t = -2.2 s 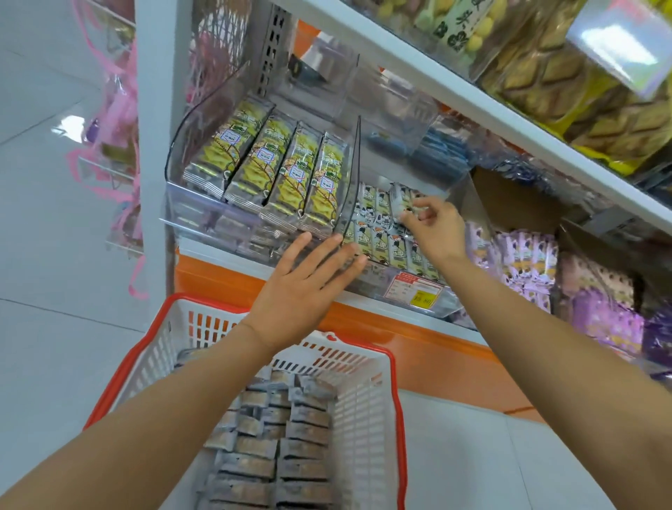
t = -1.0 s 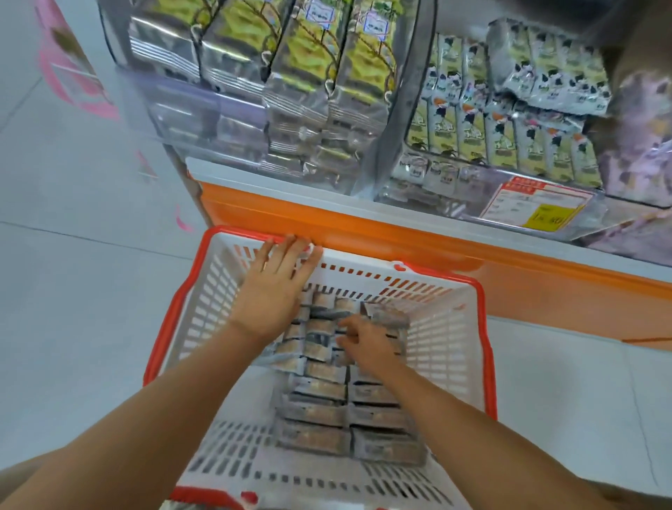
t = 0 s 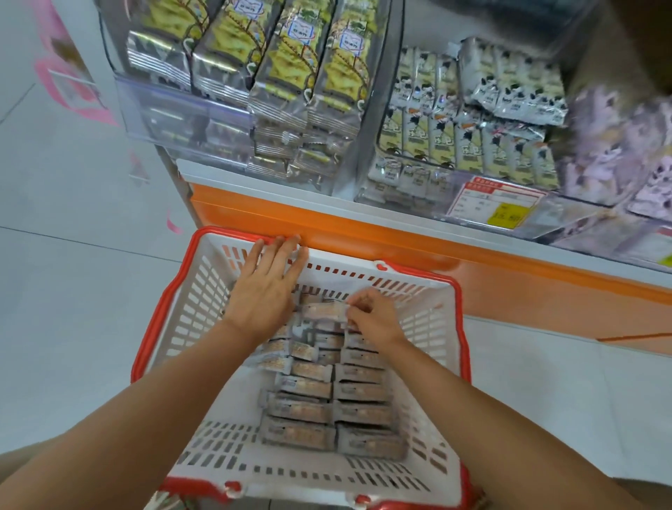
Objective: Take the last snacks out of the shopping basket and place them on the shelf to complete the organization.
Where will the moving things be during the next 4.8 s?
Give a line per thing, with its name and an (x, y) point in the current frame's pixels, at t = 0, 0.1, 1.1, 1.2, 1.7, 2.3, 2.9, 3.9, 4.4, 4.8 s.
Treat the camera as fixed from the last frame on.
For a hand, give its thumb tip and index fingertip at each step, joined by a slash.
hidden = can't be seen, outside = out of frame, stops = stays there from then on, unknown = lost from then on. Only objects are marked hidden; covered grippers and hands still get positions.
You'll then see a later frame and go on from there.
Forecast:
small green and silver snack packet: (324, 311) (337, 306) (476, 234) (516, 167) (472, 67) (446, 60) (462, 74) stops
left hand: (286, 295)/(299, 248) (309, 299)/(322, 255) (366, 230)/(385, 189) (357, 223)/(389, 160) (339, 209)/(398, 147) (348, 196)/(398, 144) (339, 231)/(388, 165) (279, 294)/(301, 246) (287, 297)/(302, 247) (291, 294)/(305, 244)
right hand: (349, 311)/(349, 305) (363, 308)/(363, 299) (488, 267)/(509, 242) (524, 206)/(551, 182) (485, 63)/(491, 54) (446, 70)/(459, 72) (475, 112)/(467, 98) (362, 329)/(365, 306) (367, 336)/(370, 311) (356, 330)/(363, 319)

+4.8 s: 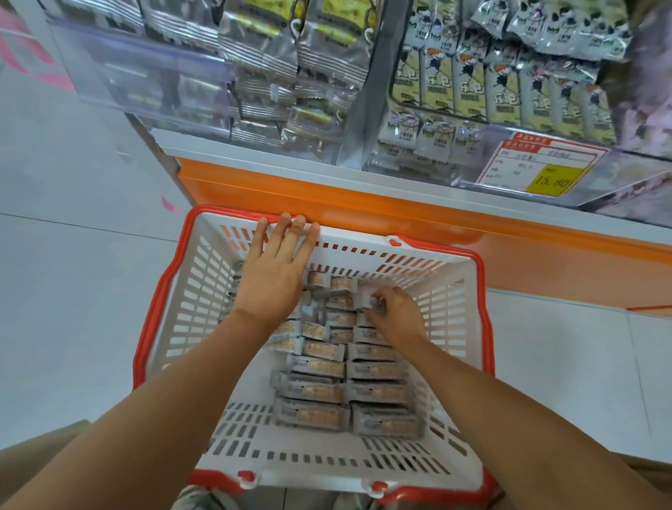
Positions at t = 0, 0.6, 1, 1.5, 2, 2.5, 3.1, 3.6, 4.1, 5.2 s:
small green and silver snack packet: (373, 297) (392, 273) (410, 291) (546, 13) outside outside outside stops
small green and silver snack packet: (366, 319) (366, 319) (366, 319) (366, 319) (366, 319) (366, 319) (366, 319) (366, 319) (365, 309) (397, 285)
left hand: (297, 274)/(309, 221) (351, 241)/(351, 253) (393, 235)/(391, 255) (344, 161)/(370, 27) (330, 161)/(372, 36) (319, 157)/(370, 41) (326, 272)/(344, 226) (301, 287)/(316, 230) (297, 279)/(314, 231) (375, 244)/(378, 264)
right hand: (368, 309)/(375, 297) (402, 303)/(418, 278) (428, 337)/(441, 312) (577, 39)/(602, 8) outside outside (434, 222)/(420, 211) (372, 310)/(371, 300) (356, 316)/(363, 291) (419, 325)/(427, 304)

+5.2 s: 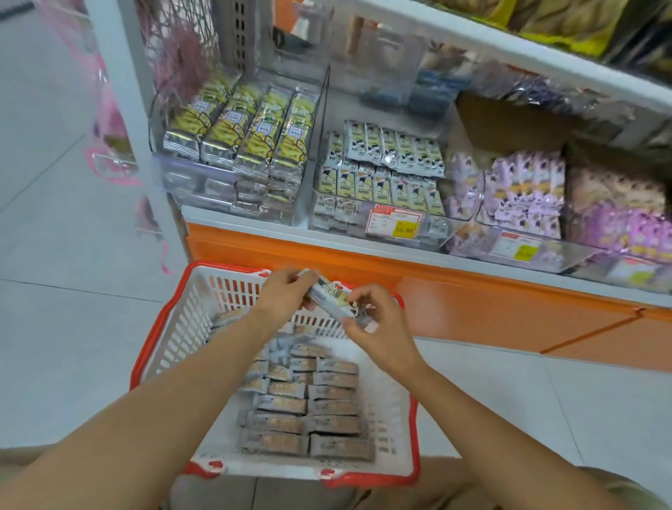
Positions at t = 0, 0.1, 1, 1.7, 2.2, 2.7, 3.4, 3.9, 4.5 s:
small green and silver snack packet: (332, 298) (332, 294) (345, 133) (344, 135) (338, 140) stops
small green and silver snack packet: (337, 367) (337, 367) (337, 367) (337, 367) (337, 367) (337, 367) (327, 370) (344, 315) (452, 205)
left hand: (316, 271)/(320, 286) (322, 263)/(323, 280) (287, 208)/(292, 159) (283, 209)/(297, 157) (288, 294)/(295, 264) (284, 309)/(290, 269) (270, 318)/(283, 278) (279, 316)/(286, 272) (339, 250)/(353, 189)
right hand: (344, 319)/(347, 302) (346, 314)/(350, 300) (340, 129)/(347, 127) (343, 141)/(342, 132) (332, 248)/(324, 247) (329, 357)/(330, 349) (330, 368)/(330, 351) (354, 327)/(360, 315) (461, 226)/(479, 215)

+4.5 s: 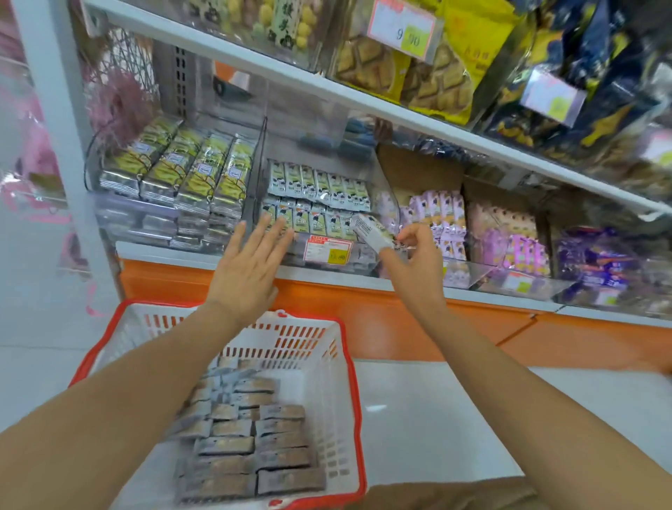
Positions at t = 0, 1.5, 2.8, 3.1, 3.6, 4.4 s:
small green and silver snack packet: (281, 411) (281, 411) (283, 395) (289, 358) (346, 252) (350, 223)
left hand: (280, 277)/(290, 222) (243, 322)/(261, 272) (203, 353)/(217, 309) (218, 338)/(232, 297) (254, 285)/(272, 227) (255, 267)/(271, 220)
right hand: (382, 251)/(394, 241) (308, 295)/(299, 288) (283, 399)/(284, 386) (301, 367)/(302, 356) (363, 270)/(374, 263) (352, 230)/(353, 226)

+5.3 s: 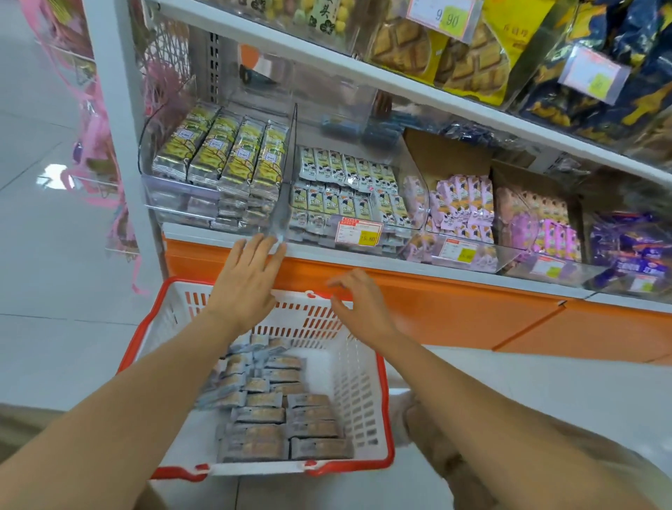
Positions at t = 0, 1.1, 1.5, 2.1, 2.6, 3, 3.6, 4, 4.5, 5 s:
small green and silver snack packet: (309, 401) (298, 401) (319, 374) (382, 237) (369, 198) stops
small green and silver snack packet: (311, 413) (311, 413) (311, 413) (311, 413) (311, 413) (311, 413) (311, 413) (311, 413) (301, 411) (323, 390)
left hand: (267, 297)/(278, 246) (253, 324)/(261, 283) (261, 319)/(265, 278) (302, 259)/(326, 210) (304, 257)/(321, 205) (306, 260)/(324, 206) (255, 315)/(268, 268) (250, 320)/(249, 282) (246, 321)/(249, 281) (255, 318)/(254, 275)
right hand: (332, 297)/(325, 285) (306, 404)/(305, 389) (319, 373)/(321, 366) (395, 249)/(405, 245) (372, 202)/(378, 199) (362, 207)/(364, 205) (310, 312)/(303, 305) (295, 391)/(293, 393) (294, 417)/(300, 406) (317, 388)/(320, 383)

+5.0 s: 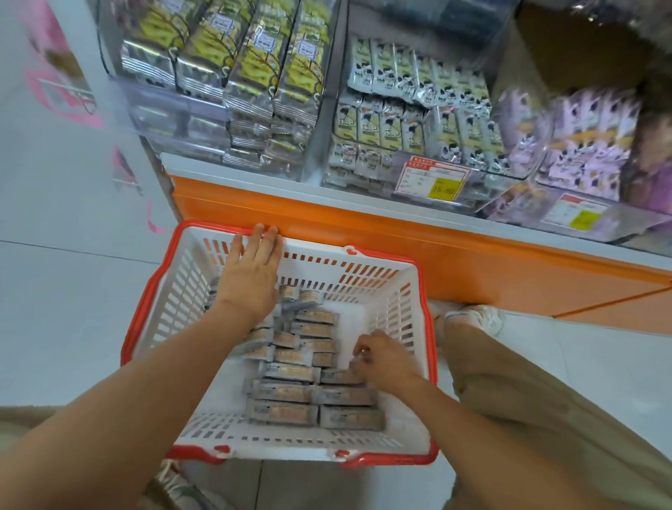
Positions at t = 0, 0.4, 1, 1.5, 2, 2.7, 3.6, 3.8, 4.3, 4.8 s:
small green and silver snack packet: (357, 361) (385, 298) (439, 108) (418, 126) (423, 129) stops
small green and silver snack packet: (340, 376) (340, 376) (340, 376) (340, 376) (340, 376) (332, 375) (351, 292) (361, 273) (368, 240) (408, 114)
left hand: (282, 279)/(281, 227) (291, 252)/(310, 185) (322, 212)/(347, 140) (311, 212)/(340, 149) (292, 261)/(307, 209) (275, 281)/(280, 239) (313, 266)/(311, 269) (340, 240)/(341, 254) (354, 218)/(346, 213) (314, 205)/(335, 125)
right hand: (350, 359)/(354, 352) (406, 312)/(399, 300) (456, 120)/(454, 102) (427, 136)/(421, 161) (368, 238)/(359, 237) (326, 394)/(325, 384) (363, 303)/(370, 287) (373, 300)/(384, 278) (376, 276)/(387, 251) (411, 114)/(420, 99)

